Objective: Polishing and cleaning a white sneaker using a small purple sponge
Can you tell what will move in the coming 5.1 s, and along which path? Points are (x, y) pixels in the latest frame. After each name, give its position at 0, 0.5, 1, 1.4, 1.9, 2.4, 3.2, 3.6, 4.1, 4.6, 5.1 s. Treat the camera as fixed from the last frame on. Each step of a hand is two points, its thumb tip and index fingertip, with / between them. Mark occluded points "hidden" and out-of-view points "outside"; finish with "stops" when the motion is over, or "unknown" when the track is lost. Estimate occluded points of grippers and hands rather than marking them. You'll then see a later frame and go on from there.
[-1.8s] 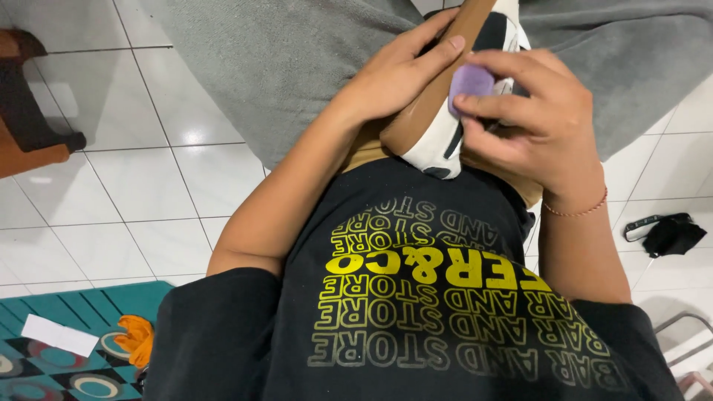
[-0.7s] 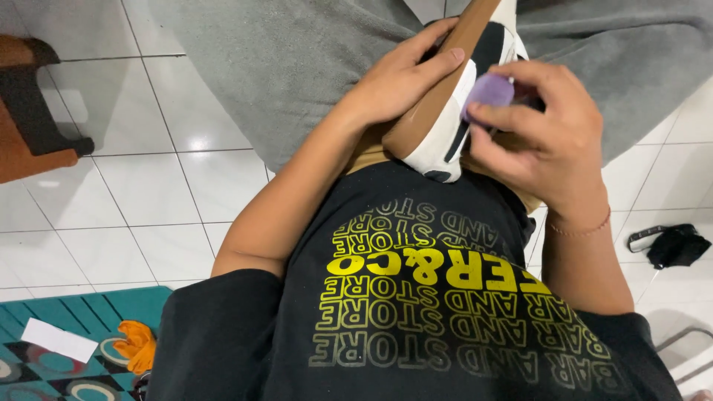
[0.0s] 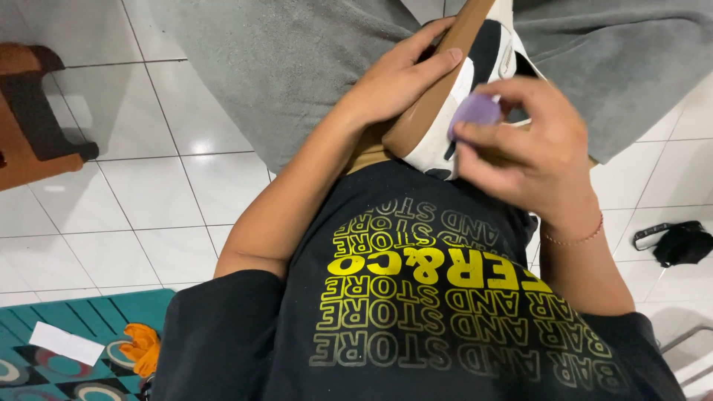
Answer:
small purple sponge: (474, 116) (445, 141) (482, 106) (480, 107) (461, 115) (535, 72) (448, 155) (460, 145) (453, 138) (491, 90) (468, 134)
left hand: (457, 50)/(459, 17) (458, 51)/(459, 19) (459, 52)/(456, 18) (460, 54)/(456, 18) (460, 53)/(459, 19) (466, 62)/(458, 14) (463, 45)/(454, 4) (467, 46)/(452, 6) (464, 48)/(450, 6) (467, 53)/(455, 6) (467, 54)/(453, 9)
right hand: (462, 135)/(461, 131) (429, 171)/(431, 152) (460, 117)/(467, 114) (459, 122)/(466, 117) (446, 136)/(446, 130) (530, 80)/(539, 69) (438, 174)/(436, 164) (440, 162)/(447, 154) (435, 158)/(439, 148) (472, 101)/(478, 106) (447, 156)/(457, 149)

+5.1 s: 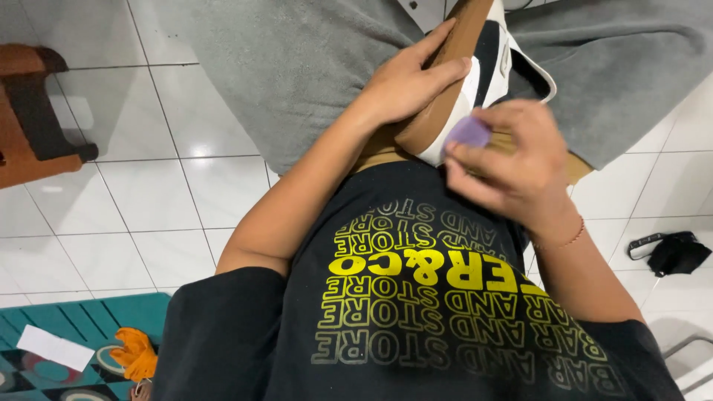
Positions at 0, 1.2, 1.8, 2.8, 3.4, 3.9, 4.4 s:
small purple sponge: (467, 136) (453, 140) (453, 146) (465, 131) (494, 84) (448, 147) (485, 93)
right hand: (446, 157)/(456, 150) (435, 165)/(442, 154) (431, 173)/(441, 156) (442, 152)/(450, 142) (472, 92)/(481, 97) (428, 177)/(436, 160) (464, 105)/(474, 105)

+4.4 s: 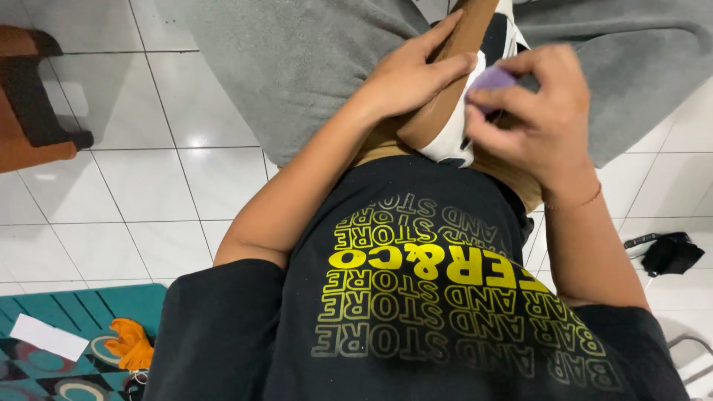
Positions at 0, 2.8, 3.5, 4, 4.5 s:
white sneaker with black stripe and gum sole: (471, 76) (528, 74) (496, 65) (497, 55) outside
small purple sponge: (490, 86) outside (583, 71) (615, 51) (700, 27)
left hand: (469, 57)/(460, 8) (487, 58)/outside (480, 64)/outside (480, 37)/outside outside
right hand: (468, 98)/(478, 98) outside (630, 72)/(580, 58) (668, 39)/(600, 36) outside

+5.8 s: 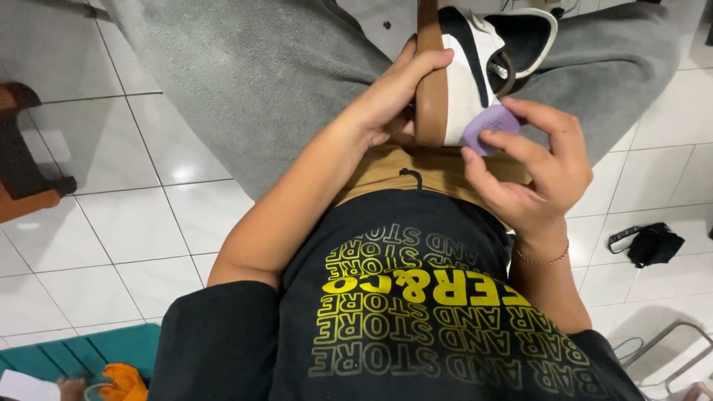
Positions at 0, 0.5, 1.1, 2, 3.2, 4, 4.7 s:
white sneaker with black stripe and gum sole: (468, 72) (444, 82) (464, 90) (471, 93) (471, 93) (465, 87) (466, 88)
small purple sponge: (490, 128) (539, 131) (518, 144) (541, 128) (518, 139) (519, 139) (536, 122)
left hand: (451, 53)/(446, 47) (435, 88)/(410, 47) (473, 90)/(394, 57) (485, 89)/(398, 52) (482, 85)/(410, 43) stops
right hand: (469, 139)/(487, 136) (513, 141)/(549, 131) (499, 155)/(514, 150) (523, 137)/(535, 138) (502, 149)/(514, 152) (503, 154)/(515, 152) (519, 131)/(529, 134)

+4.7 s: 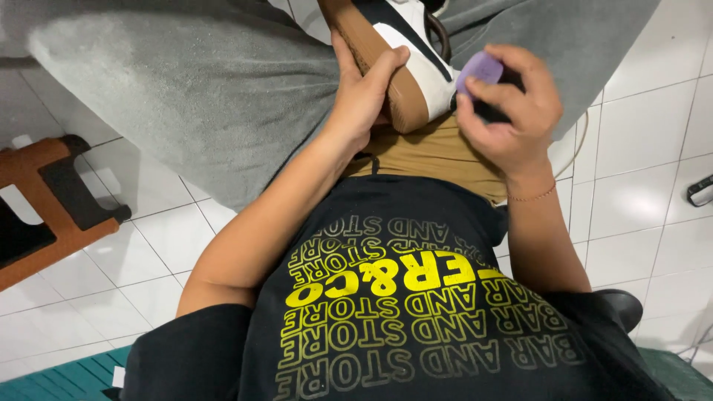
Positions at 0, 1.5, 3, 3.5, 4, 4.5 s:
small purple sponge: (479, 74) (461, 97) (470, 77) (459, 102) (473, 86) (464, 83)
right hand: (465, 88)/(474, 89) (448, 115)/(453, 111) (457, 90)/(466, 89) (444, 119)/(451, 116) (457, 96)/(468, 93) (445, 99)/(458, 90)

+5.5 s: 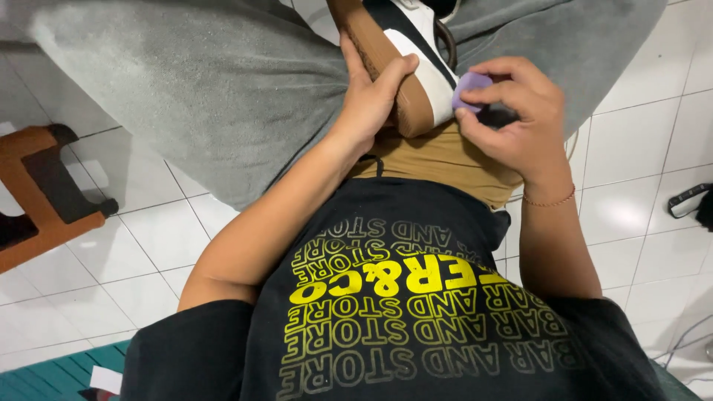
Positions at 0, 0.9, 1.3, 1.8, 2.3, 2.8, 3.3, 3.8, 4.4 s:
white sneaker with black stripe and gum sole: (401, 58) (381, 89) (326, 195) (301, 196) (292, 172) (316, 147) (318, 130) (327, 128) (340, 143)
small purple sponge: (471, 92) (533, 77) (412, 159) (341, 88) (391, 126) (382, 200) (376, 142) (403, 129) (420, 105)
left hand: (409, 57)/(343, 26) (341, 94)/(355, 58) (275, 179)/(318, 187) (242, 275)/(232, 166) (263, 129)/(282, 130) (301, 95)/(316, 103) (293, 70)/(311, 81) (303, 67)/(325, 77) (321, 79)/(340, 89)
right hand: (458, 103)/(465, 100) (544, 89)/(554, 69) (418, 193)/(435, 154) (349, 86)/(355, 69) (384, 154)/(402, 127) (373, 237)/(373, 216) (376, 170)/(372, 154) (390, 149)/(395, 133) (406, 113)/(411, 108)

